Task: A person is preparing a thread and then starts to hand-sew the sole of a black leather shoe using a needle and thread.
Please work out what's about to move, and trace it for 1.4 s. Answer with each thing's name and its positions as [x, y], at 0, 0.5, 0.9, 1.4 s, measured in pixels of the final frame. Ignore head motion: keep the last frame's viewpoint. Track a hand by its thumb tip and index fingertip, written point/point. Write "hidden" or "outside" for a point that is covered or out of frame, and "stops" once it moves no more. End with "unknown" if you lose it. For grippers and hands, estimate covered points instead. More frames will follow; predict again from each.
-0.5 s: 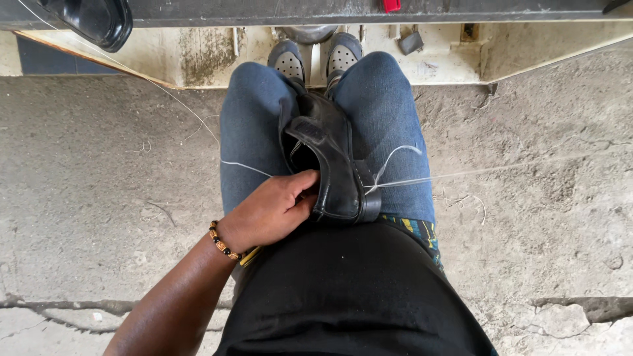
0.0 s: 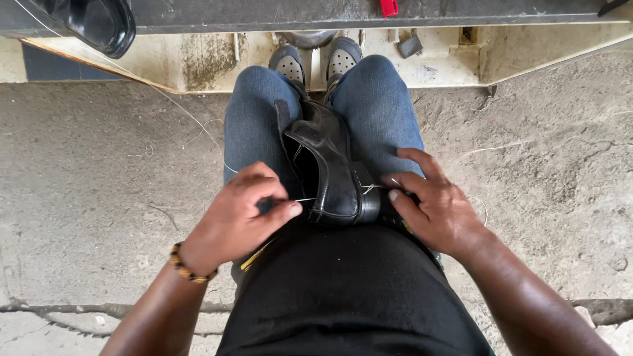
white sewing thread: [374, 187] [374, 190] [371, 192] [385, 178]
sewing awl with dark red handle: [408, 192] [397, 196] [407, 196] [411, 215]
left hand: [296, 211]/[286, 212] [309, 204]/[311, 197] [292, 195]/[271, 205] [353, 224]/[348, 205]
right hand: [394, 200]/[386, 186] [357, 219]/[391, 203] [373, 213]/[385, 205] [397, 234]/[389, 205]

